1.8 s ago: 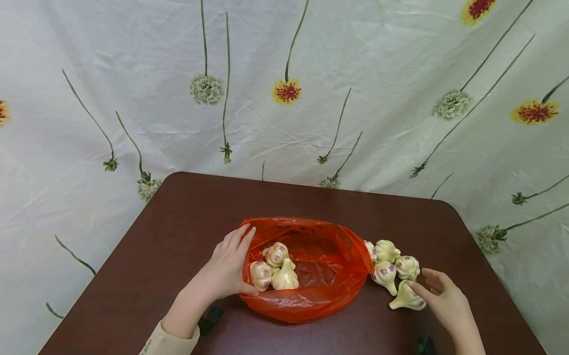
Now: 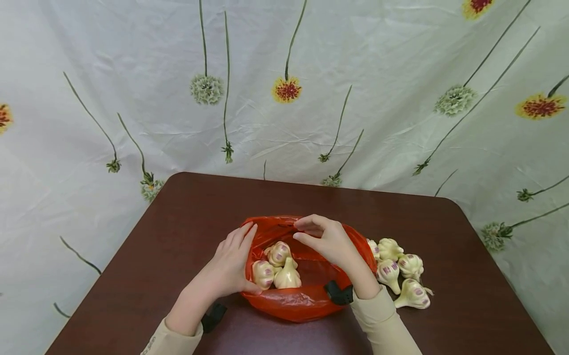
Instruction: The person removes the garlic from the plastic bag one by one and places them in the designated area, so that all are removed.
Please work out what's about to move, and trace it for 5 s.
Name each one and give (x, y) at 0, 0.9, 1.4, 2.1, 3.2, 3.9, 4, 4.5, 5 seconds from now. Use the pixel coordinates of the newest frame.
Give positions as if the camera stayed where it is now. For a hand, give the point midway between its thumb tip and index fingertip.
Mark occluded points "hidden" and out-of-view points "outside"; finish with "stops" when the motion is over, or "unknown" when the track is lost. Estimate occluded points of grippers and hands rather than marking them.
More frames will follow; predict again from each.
white garlic bulb with purple marks: (278, 253) (278, 254) (278, 255) (282, 246) (325, 221) (387, 239) (387, 247) (392, 269) (386, 286)
right hand: (284, 231) (267, 248) (266, 252) (268, 243) (314, 221) (376, 237) (377, 243) (380, 268) (372, 283)

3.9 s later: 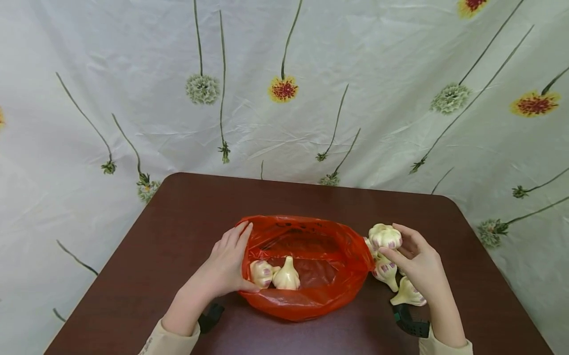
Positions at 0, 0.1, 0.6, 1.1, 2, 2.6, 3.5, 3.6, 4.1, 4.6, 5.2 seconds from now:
white garlic bulb with purple marks: (385, 238) (385, 245) (390, 267) (384, 285) (379, 292) stops
right hand: (374, 235) (375, 242) (378, 266) (370, 282) (365, 291) (371, 279) (327, 227) (318, 224) (282, 233) (275, 253) (272, 277)

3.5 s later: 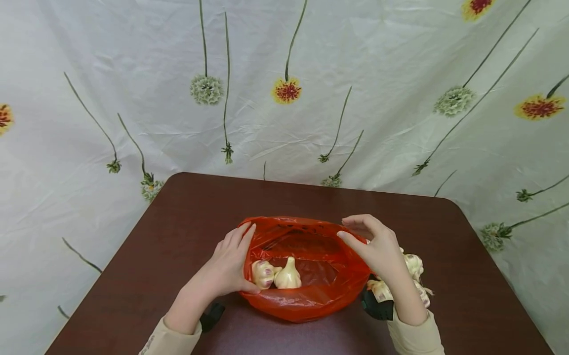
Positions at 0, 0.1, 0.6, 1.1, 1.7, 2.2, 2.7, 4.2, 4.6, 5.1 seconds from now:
white garlic bulb with long stem: (288, 277) (288, 277) (288, 277) (288, 277) (286, 278) (286, 277) (296, 263) (397, 254) (417, 277) (420, 309)
right hand: (329, 228) (320, 225) (284, 233) (277, 253) (273, 277) (275, 279) (284, 265) (385, 253) (407, 273) (410, 303)

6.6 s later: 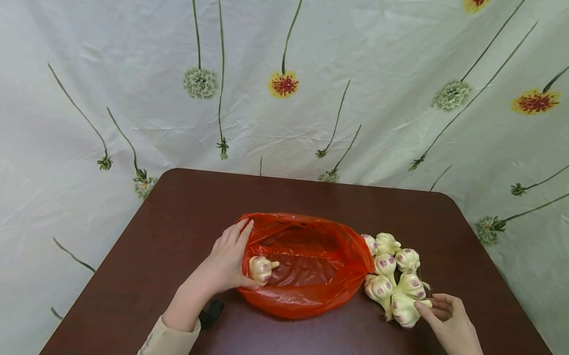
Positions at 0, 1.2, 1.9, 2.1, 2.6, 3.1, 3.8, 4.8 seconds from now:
white garlic bulb with purple marks: (260, 269) (260, 269) (260, 269) (260, 269) (260, 269) (260, 270) (263, 266) (323, 224)
right hand: (415, 295) (338, 228) (276, 229) (264, 239) (249, 259) (244, 270) (247, 266) (310, 223)

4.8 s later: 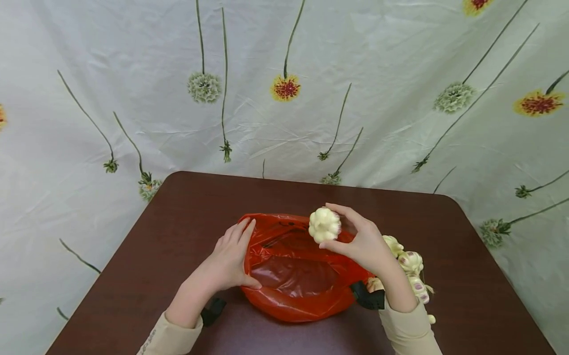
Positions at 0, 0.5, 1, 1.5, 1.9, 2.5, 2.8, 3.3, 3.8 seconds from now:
white garlic bulb with purple marks: (325, 226) (374, 230) (395, 253) (395, 282) (384, 301) (372, 313) (368, 316) stops
right hand: (311, 225) (361, 228) (384, 248) (382, 277) (371, 296) (357, 311) (353, 316) (352, 315) (357, 308)

